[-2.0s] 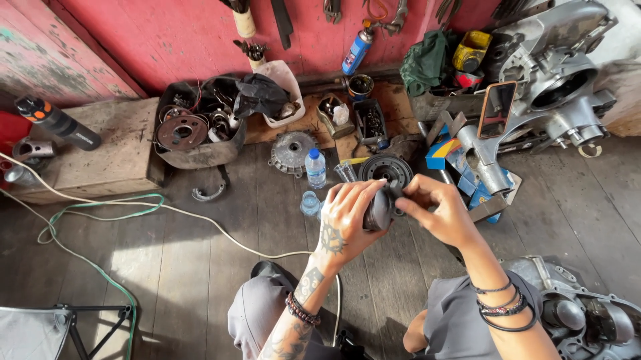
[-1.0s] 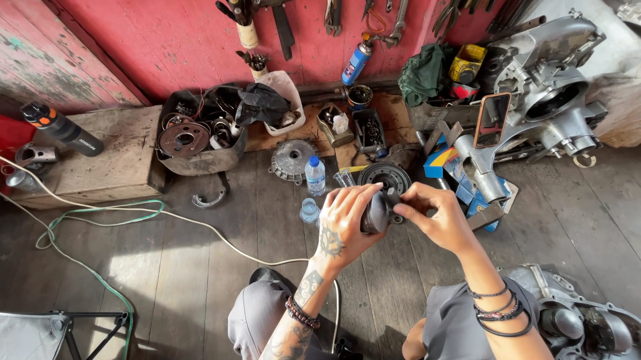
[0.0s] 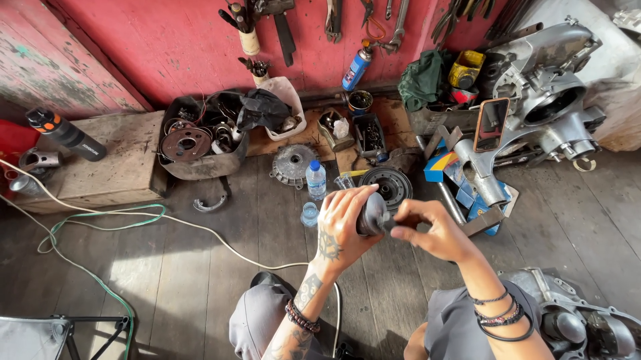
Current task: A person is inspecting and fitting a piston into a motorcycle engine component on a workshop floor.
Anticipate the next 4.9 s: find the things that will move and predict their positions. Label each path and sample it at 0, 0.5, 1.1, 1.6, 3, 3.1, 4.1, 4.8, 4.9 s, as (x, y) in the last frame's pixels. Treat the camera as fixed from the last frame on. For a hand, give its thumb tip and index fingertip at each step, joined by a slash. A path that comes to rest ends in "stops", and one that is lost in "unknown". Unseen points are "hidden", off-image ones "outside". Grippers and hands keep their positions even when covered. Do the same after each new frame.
small dark cleaning brush: (397, 225) (398, 210) (397, 236) (398, 214) (397, 217) (398, 207) (399, 219) (399, 211) (401, 205)
right hand: (391, 230)/(395, 226) (394, 218)/(397, 218) (389, 239)/(393, 236) (394, 225)/(396, 224) (390, 229)/(394, 227) (393, 218)/(397, 217) (392, 229)/(398, 227) (396, 220)/(399, 220) (397, 216)/(399, 214)

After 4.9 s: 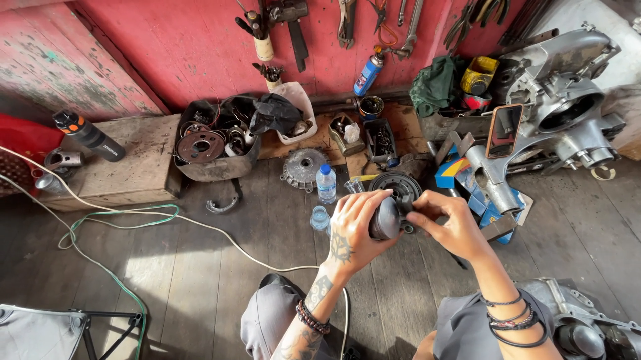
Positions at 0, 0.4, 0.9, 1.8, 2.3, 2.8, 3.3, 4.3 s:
gray metal piston: (384, 219) (383, 219) (387, 222) (389, 226) (394, 227) (388, 227) stops
small dark cleaning brush: (413, 209) (411, 218) (411, 232) (417, 219) (423, 222) (418, 241) (416, 224) (411, 248)
left hand: (396, 230)/(390, 190) (397, 230)/(391, 190) (398, 237)/(396, 193) (401, 235)/(397, 198) (406, 236)/(400, 201) (400, 239)/(396, 200) stops
right hand: (409, 219)/(411, 218) (408, 226)/(408, 223) (404, 240)/(407, 236) (408, 226)/(412, 224) (410, 224)/(413, 223) (405, 238)/(409, 235) (406, 226)/(411, 228) (400, 243)/(406, 244)

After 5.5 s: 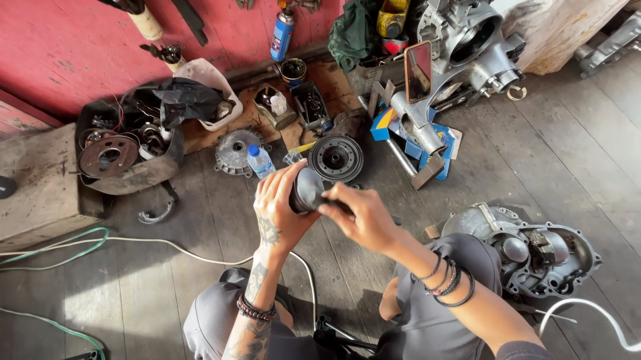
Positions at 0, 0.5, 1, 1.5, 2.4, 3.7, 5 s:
small dark cleaning brush: (337, 204) (340, 180) (335, 182) (337, 201) (339, 202) (341, 195) (343, 178)
right hand: (322, 204)/(328, 202) (329, 185)/(336, 187) (326, 186)/(333, 188) (323, 200)/(332, 199) (324, 201)/(331, 199) (328, 196)/(335, 196) (332, 181)/(338, 183)

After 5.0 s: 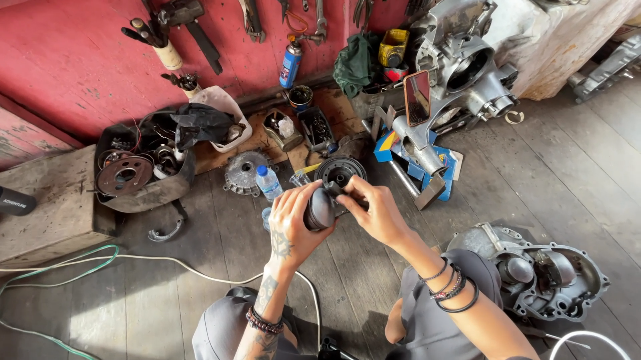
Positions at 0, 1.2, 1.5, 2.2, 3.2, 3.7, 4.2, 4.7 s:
gray metal piston: (319, 209) (320, 208) (318, 207) (320, 206) (318, 206) (302, 208) stops
small dark cleaning brush: (349, 195) (347, 188) (344, 200) (346, 192) (354, 181) (343, 193) (339, 197) (337, 219)
left hand: (332, 218)/(319, 182) (334, 217)/(321, 180) (332, 216)/(318, 179) (335, 215)/(318, 178) (336, 211)/(316, 175) (301, 194)/(296, 171) (280, 183)/(302, 174) (282, 187)/(296, 177)
right hand: (338, 197)/(344, 199) (340, 193)/(343, 194) (336, 205)/(338, 204) (338, 196)/(341, 196) (344, 184)/(349, 183) (338, 192)/(338, 195) (332, 202)/(339, 202) (320, 231)/(335, 221)

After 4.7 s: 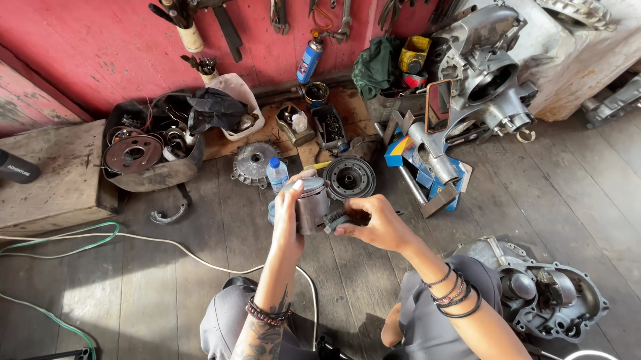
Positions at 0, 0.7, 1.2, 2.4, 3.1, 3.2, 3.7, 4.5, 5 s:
small dark cleaning brush: (351, 219) (346, 222) (360, 212) (346, 223) (348, 220) (358, 205) (354, 217) stops
left hand: (298, 181)/(311, 172) (306, 188)/(312, 173) (311, 190)/(311, 173) (293, 180)/(293, 167) (316, 183)/(315, 170) (316, 183)/(316, 171) (323, 186)/(321, 174) (323, 184)/(311, 169) (319, 185)/(312, 172)
right hand: (333, 229)/(348, 220) (328, 225)/(345, 223) (335, 219)/(351, 218) (323, 202)/(338, 203) (329, 224)/(348, 221) (336, 212)/(355, 212) (334, 223)/(353, 216) (334, 235)/(353, 221) (336, 230)/(355, 219)

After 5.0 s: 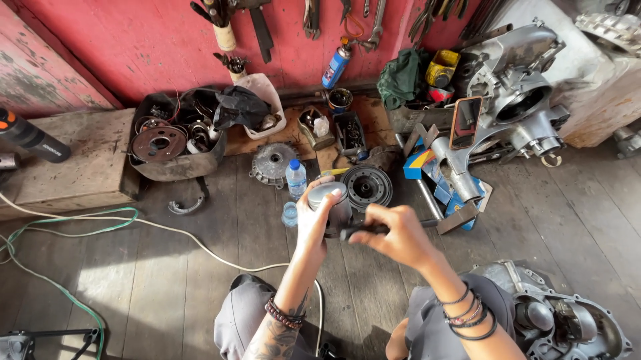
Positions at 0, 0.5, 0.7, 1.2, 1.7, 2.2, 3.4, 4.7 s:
small dark cleaning brush: (371, 229) (372, 224) (368, 232) (377, 218) (365, 233) (375, 217) (367, 235) (360, 248)
left hand: (339, 190)/(332, 177) (336, 189)/(331, 176) (326, 188)/(330, 177) (306, 188)/(326, 175) (307, 189)/(325, 175) (307, 188)/(324, 175) (312, 199)/(320, 179) (292, 186)/(316, 168)
right hand: (351, 238)/(372, 229) (351, 236)/(371, 228) (348, 235)/(367, 231) (355, 224)/(371, 225) (346, 237)/(364, 234) (354, 222)/(370, 224) (348, 240)/(371, 236) (351, 228)/(352, 242)

